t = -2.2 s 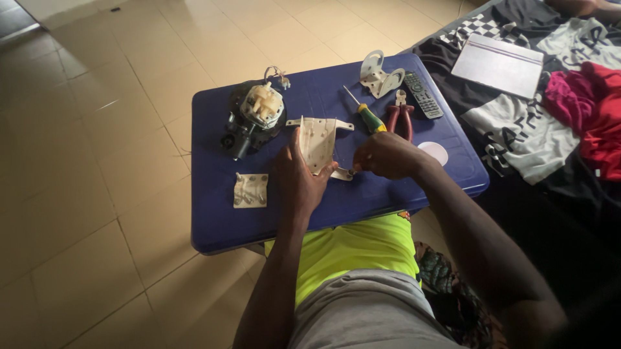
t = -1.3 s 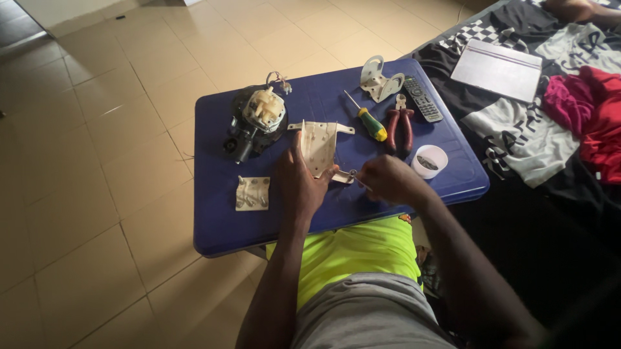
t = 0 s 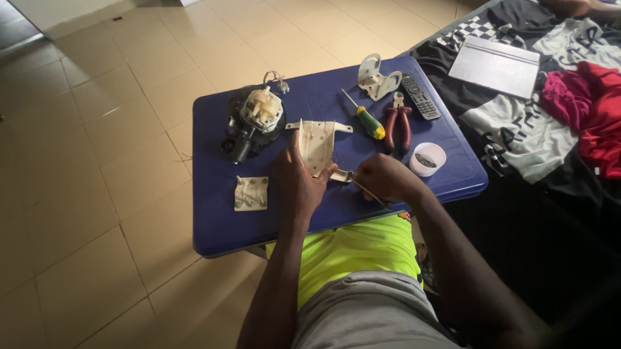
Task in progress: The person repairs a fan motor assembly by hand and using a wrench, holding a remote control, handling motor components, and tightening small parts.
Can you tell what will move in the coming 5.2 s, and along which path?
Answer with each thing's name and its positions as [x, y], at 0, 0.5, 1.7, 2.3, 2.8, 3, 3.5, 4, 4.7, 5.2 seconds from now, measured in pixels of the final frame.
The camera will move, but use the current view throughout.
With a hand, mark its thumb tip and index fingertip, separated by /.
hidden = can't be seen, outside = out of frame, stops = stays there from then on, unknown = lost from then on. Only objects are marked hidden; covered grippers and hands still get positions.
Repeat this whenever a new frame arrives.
small silver wrench: [369, 192] [357, 173] [357, 178] [357, 176] [371, 191] [359, 175] [359, 170] [359, 179] [362, 173] [355, 181]
right hand: [356, 177]/[363, 188] [359, 171]/[364, 170] [359, 175]/[363, 180] [357, 173]/[361, 176] [358, 175]/[363, 186] [361, 171]/[364, 174] [357, 171]/[356, 168] [357, 182]/[364, 187] [365, 171]/[363, 173] [356, 178]/[358, 183]

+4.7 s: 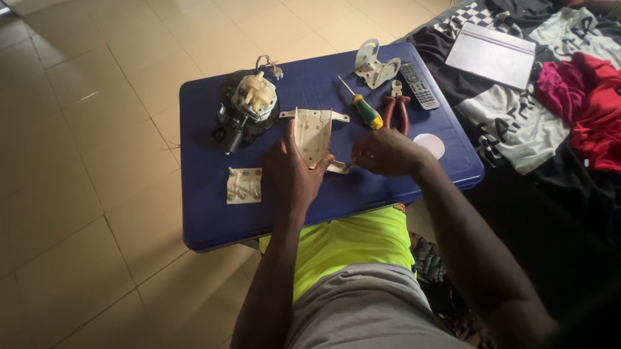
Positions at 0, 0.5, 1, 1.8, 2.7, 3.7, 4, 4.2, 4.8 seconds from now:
small silver wrench: [357, 161] [351, 170] [352, 164] [353, 165] [355, 157] [355, 159] [367, 181] [359, 169] [355, 155]
right hand: [361, 159]/[359, 161] [352, 166]/[353, 172] [357, 161]/[357, 165] [354, 164]/[359, 163] [356, 154]/[356, 153] [356, 158]/[357, 158] [354, 167]/[360, 178] [357, 162]/[361, 171] [353, 155]/[354, 154]

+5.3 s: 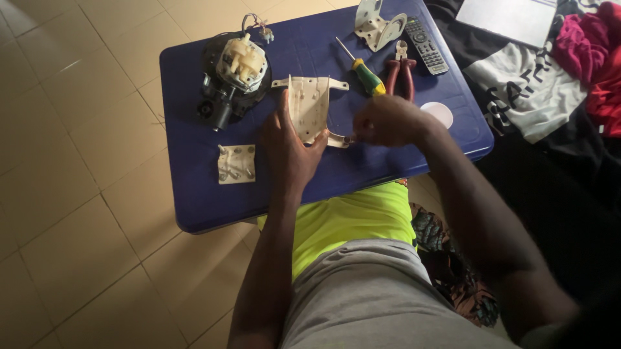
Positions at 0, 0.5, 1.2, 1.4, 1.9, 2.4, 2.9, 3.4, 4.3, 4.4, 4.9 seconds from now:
small silver wrench: [356, 138] [355, 139] [358, 130] [356, 141] [357, 139] [356, 132] [356, 135] [366, 162] [355, 139] stops
right hand: [358, 137]/[364, 136] [359, 136]/[362, 140] [352, 133]/[352, 130] [357, 142]/[359, 141] [360, 138]/[360, 141] [356, 132]/[357, 131] [359, 136]/[359, 135] [356, 143]/[356, 149] [356, 139]/[360, 137] [356, 142]/[358, 145] [361, 138]/[363, 138]

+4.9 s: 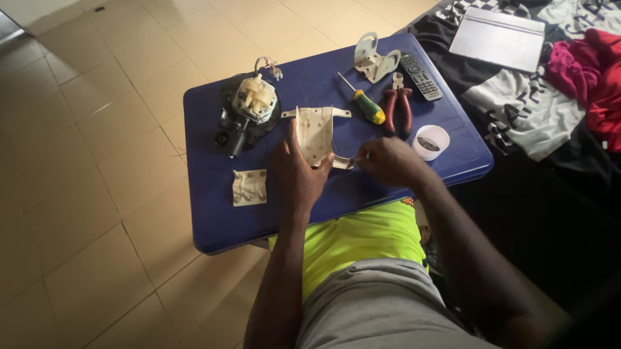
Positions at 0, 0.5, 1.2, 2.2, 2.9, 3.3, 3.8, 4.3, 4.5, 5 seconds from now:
small silver wrench: [359, 161] [363, 153] [369, 182] [358, 162] [374, 180] [354, 186] [347, 177] [350, 176] [348, 175] [346, 172]
left hand: [332, 157]/[291, 119] [332, 157]/[292, 120] [331, 157]/[290, 119] [331, 158]/[291, 120] [332, 159]/[292, 121] [355, 182]/[332, 161] [349, 187]/[344, 173] [350, 183]/[346, 173] [350, 184]/[346, 174] [345, 181]/[341, 171]
right hand: [363, 160]/[365, 160] [361, 155]/[355, 155] [356, 163]/[360, 172] [362, 159]/[363, 161] [373, 172]/[366, 169] [359, 175]/[357, 163] [374, 164]/[371, 156] [364, 149]/[345, 123] [361, 148]/[336, 122] [355, 158]/[341, 153]

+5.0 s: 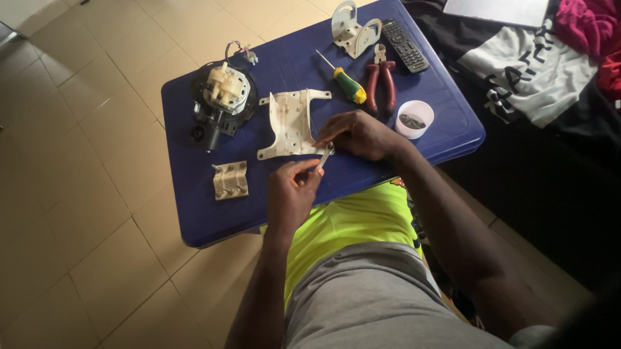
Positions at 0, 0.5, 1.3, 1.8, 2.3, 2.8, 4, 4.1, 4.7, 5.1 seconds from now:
small silver wrench: [322, 161] [321, 163] [311, 147] [315, 156] [318, 160] [321, 160] [311, 145] [310, 140] [337, 136] [354, 127]
left hand: [321, 171]/[318, 160] [321, 170]/[318, 164] [306, 143]/[303, 140] [309, 156]/[310, 153] [313, 161]/[315, 157] [317, 164]/[320, 162] [299, 141]/[304, 141] [296, 143]/[301, 142] [331, 147]/[325, 135] [316, 143]/[294, 119]
right hand: [333, 145]/[317, 142] [334, 151]/[313, 145] [335, 149]/[318, 144] [336, 148]/[317, 141] [337, 148]/[316, 143] [335, 149]/[315, 142] [332, 149]/[322, 144] [333, 149]/[324, 143] [342, 122]/[338, 127] [353, 128]/[360, 126]

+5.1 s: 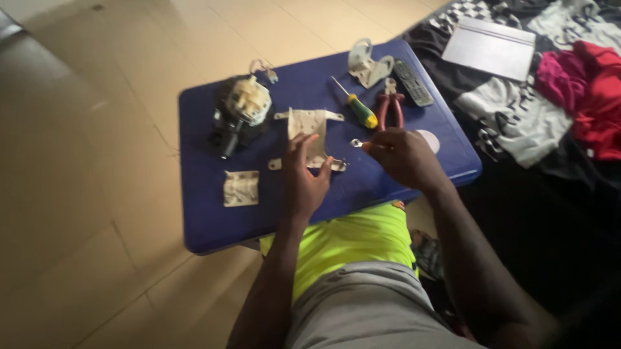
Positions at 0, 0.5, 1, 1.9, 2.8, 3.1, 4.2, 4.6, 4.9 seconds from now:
small silver wrench: [369, 146] [355, 157] [353, 156] [358, 157] [353, 166] [358, 160] [353, 166] [356, 162] [355, 159]
left hand: [331, 159]/[314, 134] [337, 166]/[331, 161] [339, 167]/[335, 158] [347, 167]/[344, 157] [340, 164]/[338, 161] stops
right hand: [368, 147]/[374, 146] [352, 158]/[356, 154] [356, 158]/[357, 156] [367, 158]/[357, 155] [352, 171]/[354, 172] [364, 162]/[360, 157] [355, 165]/[359, 170] [364, 162]/[362, 163] [364, 157]/[357, 153]

